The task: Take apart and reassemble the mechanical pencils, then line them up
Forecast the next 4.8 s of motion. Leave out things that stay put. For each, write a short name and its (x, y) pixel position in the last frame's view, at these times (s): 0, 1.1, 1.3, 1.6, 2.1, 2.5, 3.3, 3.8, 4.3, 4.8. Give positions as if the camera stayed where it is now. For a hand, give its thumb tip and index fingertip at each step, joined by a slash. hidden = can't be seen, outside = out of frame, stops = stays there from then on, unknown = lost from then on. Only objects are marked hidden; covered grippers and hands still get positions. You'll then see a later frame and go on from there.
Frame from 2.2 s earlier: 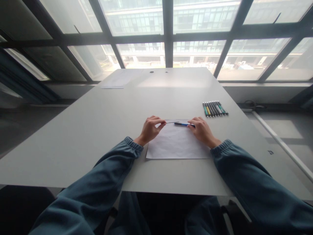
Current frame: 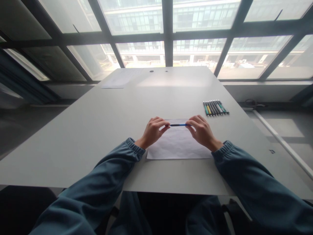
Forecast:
right hand: (188, 125)/(186, 127) (188, 125)/(186, 127) (188, 125)/(186, 127) (188, 125)/(186, 126) (188, 126)/(186, 127) (188, 126)/(186, 127) (186, 128)/(185, 129) (186, 127)/(185, 129) (183, 131)/(182, 130) (183, 130)/(183, 131)

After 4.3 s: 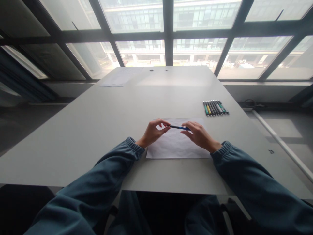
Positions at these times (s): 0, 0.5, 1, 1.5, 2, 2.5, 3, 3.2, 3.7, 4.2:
left hand: (171, 127)/(170, 126) (171, 128)/(171, 126) (166, 122)/(165, 133) (171, 126)/(168, 134) (174, 132)/(172, 121) (167, 123)/(167, 134) (171, 126)/(169, 131) (172, 128)/(170, 128) (172, 129)/(172, 123) (167, 121)/(168, 129)

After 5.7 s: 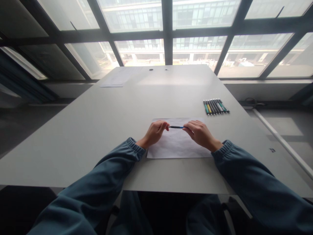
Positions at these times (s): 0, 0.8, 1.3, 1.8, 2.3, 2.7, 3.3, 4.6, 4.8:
blue mechanical pencil with black grip: (183, 127) (183, 128) (183, 128) (183, 126) (186, 124) (198, 126) (202, 130) (184, 133) (184, 134)
white sheet of paper: (179, 138) (179, 138) (179, 138) (179, 138) (179, 138) (179, 138) (179, 138) (190, 145) (190, 146)
left hand: (168, 122)/(169, 130) (172, 127)/(170, 132) (172, 126)/(169, 132) (170, 125)/(169, 128) (170, 127)/(172, 126) (159, 122)/(163, 121) (162, 126)/(165, 126) (170, 136)/(174, 134) (170, 136)/(173, 134)
right hand: (183, 129)/(184, 130) (183, 130)/(184, 130) (183, 130)/(184, 130) (187, 124)/(184, 123) (196, 117)/(190, 122) (212, 109)/(204, 121) (205, 113)/(199, 113) (173, 136)/(177, 138) (172, 136)/(177, 137)

